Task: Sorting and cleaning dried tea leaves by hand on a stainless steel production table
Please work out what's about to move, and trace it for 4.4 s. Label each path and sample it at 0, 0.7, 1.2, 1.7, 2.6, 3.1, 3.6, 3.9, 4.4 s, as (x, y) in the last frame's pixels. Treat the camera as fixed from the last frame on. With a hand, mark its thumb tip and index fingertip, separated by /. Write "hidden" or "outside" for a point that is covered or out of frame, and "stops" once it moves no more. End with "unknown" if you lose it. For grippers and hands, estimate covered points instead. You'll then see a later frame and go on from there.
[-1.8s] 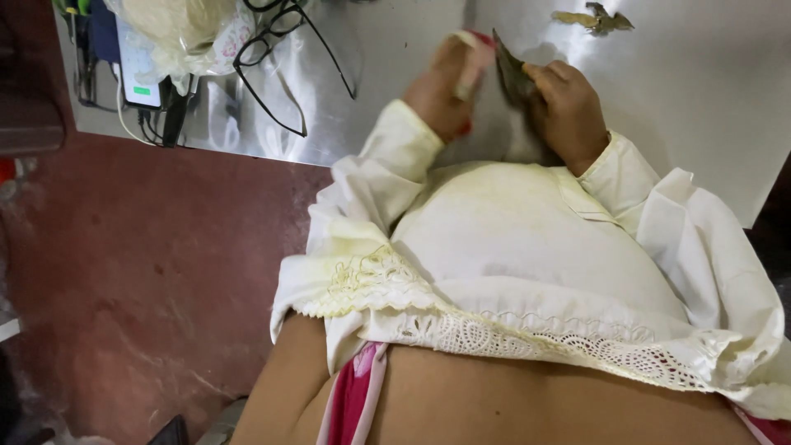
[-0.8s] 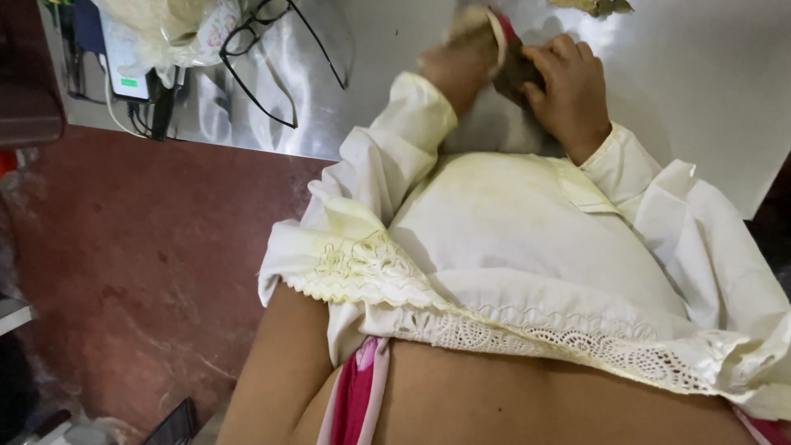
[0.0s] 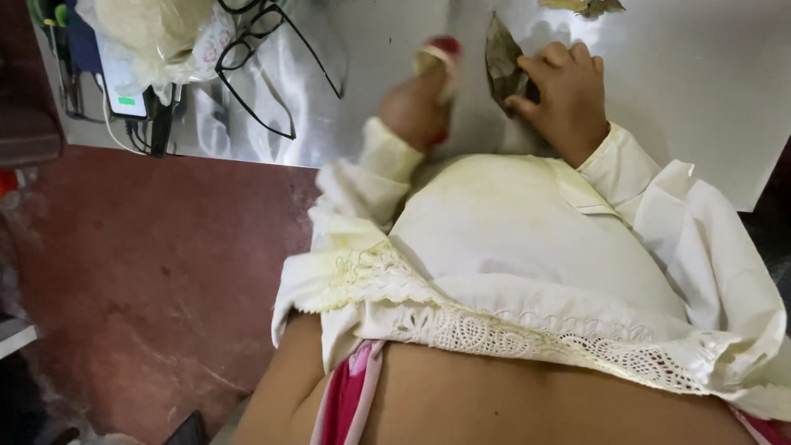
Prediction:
red and white cloth: (441, 62) (454, 86) (479, 71) (468, 57) (504, 82) (501, 67) (483, 65) (483, 69) (468, 73)
single dried leaf: (504, 62) (495, 66) (505, 67) (501, 63) (483, 57) (474, 50) (499, 59) stops
left hand: (433, 108)/(447, 72) (440, 112)/(462, 85) (452, 122)/(484, 77) (446, 125)/(477, 72) (483, 106)/(506, 83) (476, 111)/(511, 67) (466, 110)/(492, 71) (479, 103)/(503, 78) (448, 115)/(464, 92)
right hand: (506, 103)/(520, 64) (500, 97)/(500, 68) (505, 137)/(499, 93) (513, 126)/(502, 88) (526, 127)/(507, 103) (528, 125)/(510, 104) (523, 128)/(505, 97) (527, 125)/(508, 99) (526, 128)/(504, 93)

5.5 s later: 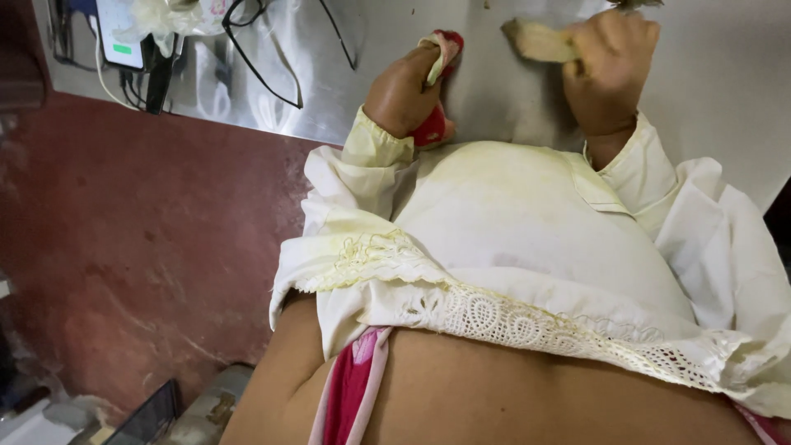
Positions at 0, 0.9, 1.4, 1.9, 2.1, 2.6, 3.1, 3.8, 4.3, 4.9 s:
red and white cloth: (436, 74) (508, 53) (541, 2) (520, 78) (504, 83) (498, 91) (500, 79) (512, 46) (495, 39) (518, 30)
single dried leaf: (541, 41) (519, 22) (572, 24) (523, 34) (519, 36) (514, 55) (535, 40) (548, 42) (557, 47) (537, 14)
left hand: (432, 82)/(444, 65) (501, 71)/(523, 39) (492, 93)/(545, 20) (507, 111)/(535, 93) (488, 130)/(519, 85) (472, 131)/(510, 103) (469, 124)/(511, 81) (470, 110)/(520, 43) (467, 93)/(499, 53) (510, 62)/(523, 47)
right hand: (581, 48)/(571, 42) (556, 105)/(529, 73) (589, 97)/(570, 60) (543, 64)/(538, 53) (526, 62)/(546, 25) (527, 67)/(528, 72) (550, 61)/(549, 61) (552, 92)/(560, 79) (563, 95)/(557, 107) (553, 98)/(540, 78)

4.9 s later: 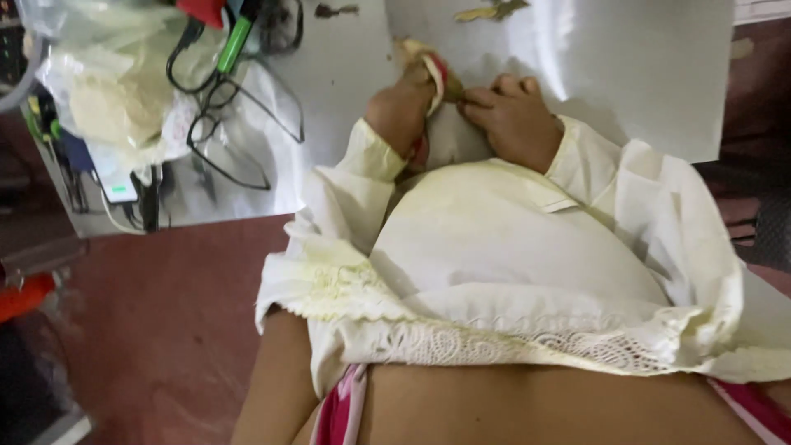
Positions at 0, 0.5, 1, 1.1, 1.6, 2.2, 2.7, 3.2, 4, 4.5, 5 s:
red and white cloth: (431, 77) (446, 80) (427, 66) (447, 84) (386, 111) (417, 91) (430, 119) (412, 79) (421, 103) stops
single dried leaf: (433, 64) (418, 58) (415, 50) (419, 61) (438, 70) (415, 67) (415, 73) (414, 55) (432, 66) stops
left hand: (435, 104)/(442, 87) (432, 115)/(449, 75) (432, 134)/(444, 60) (434, 115)/(451, 76) (377, 105)/(386, 92) (430, 131)/(443, 104) (427, 143)/(441, 126) (422, 118)/(433, 83) (423, 140)/(436, 130) stops
right hand: (478, 123)/(460, 111) (486, 124)/(467, 115) (484, 117)/(461, 109) (487, 119)/(470, 114) (474, 100)/(468, 103) (444, 99)/(431, 86) (439, 99)/(429, 86) (444, 90)/(431, 74) (430, 39)/(414, 35) (435, 38)/(428, 32) unknown

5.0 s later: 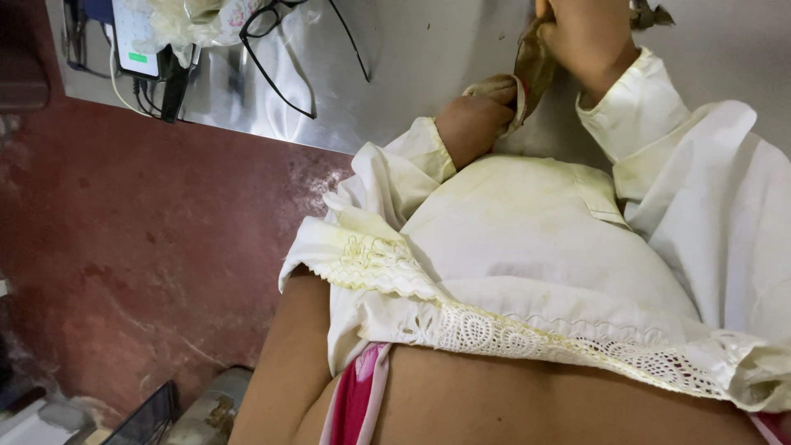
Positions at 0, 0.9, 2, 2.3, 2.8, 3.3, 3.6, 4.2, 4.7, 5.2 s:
red and white cloth: (504, 91) (512, 68) (512, 47) (526, 45) (523, 37) (504, 65) (482, 100) (450, 105) (458, 78) (468, 81)
single dried leaf: (534, 64) (527, 81) (520, 95) (515, 102) (516, 99) (526, 64) (514, 72) (513, 73) (503, 86) (516, 87)
left hand: (491, 130)/(505, 126) (503, 103)/(528, 60) (499, 95)/(524, 47) (508, 82)/(525, 46) (508, 83)/(530, 39) (478, 128)/(518, 62) (474, 122)/(483, 105) (440, 86)/(448, 73) (481, 64)/(489, 49) (507, 77)/(494, 50)

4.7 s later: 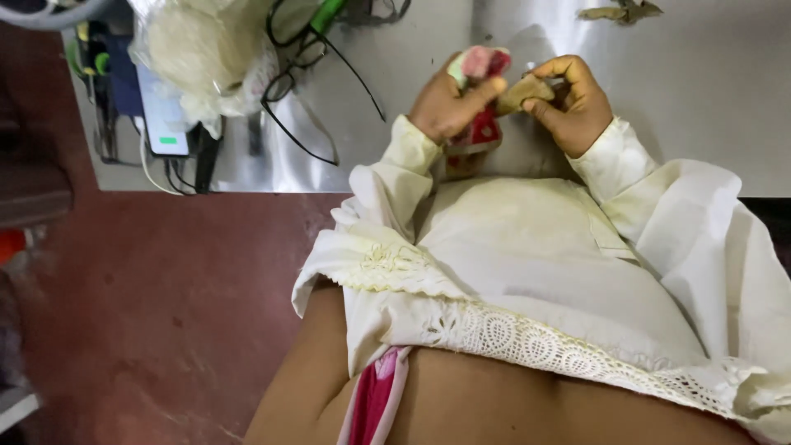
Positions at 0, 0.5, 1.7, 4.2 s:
red and white cloth: (477, 96) (483, 98) (480, 110) (445, 165)
single dried leaf: (522, 94) (534, 89) (507, 100) (372, 81)
left hand: (501, 78)/(503, 64) (524, 85)/(502, 64) (511, 90)/(493, 72) (569, 259)/(614, 235)
right hand: (525, 103)/(541, 76) (534, 94)/(544, 56) (286, 141)/(347, 28) (600, 21)/outside

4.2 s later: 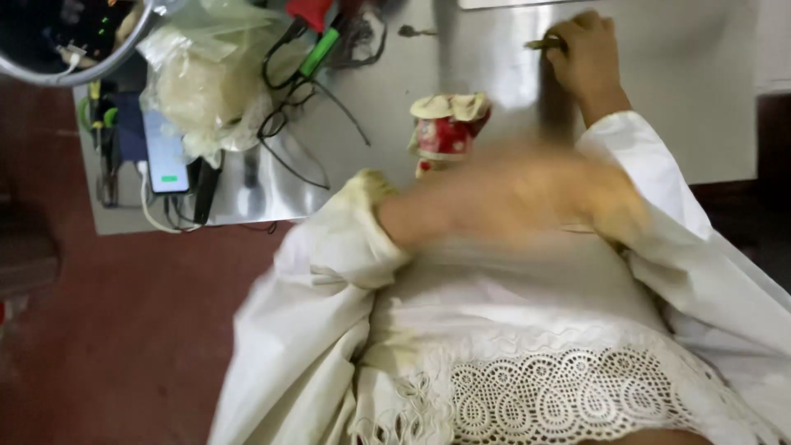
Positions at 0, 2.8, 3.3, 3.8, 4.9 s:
red and white cloth: (445, 133) (473, 131) (472, 136) (471, 141) (426, 157)
bunch of dried leaves: hidden hidden (419, 65) (464, 70) (468, 74)
left hand: (555, 199)/(586, 167) (476, 137)/(466, 121) (476, 137)/(468, 100) (474, 140)/(462, 133) (420, 147)/(420, 171)

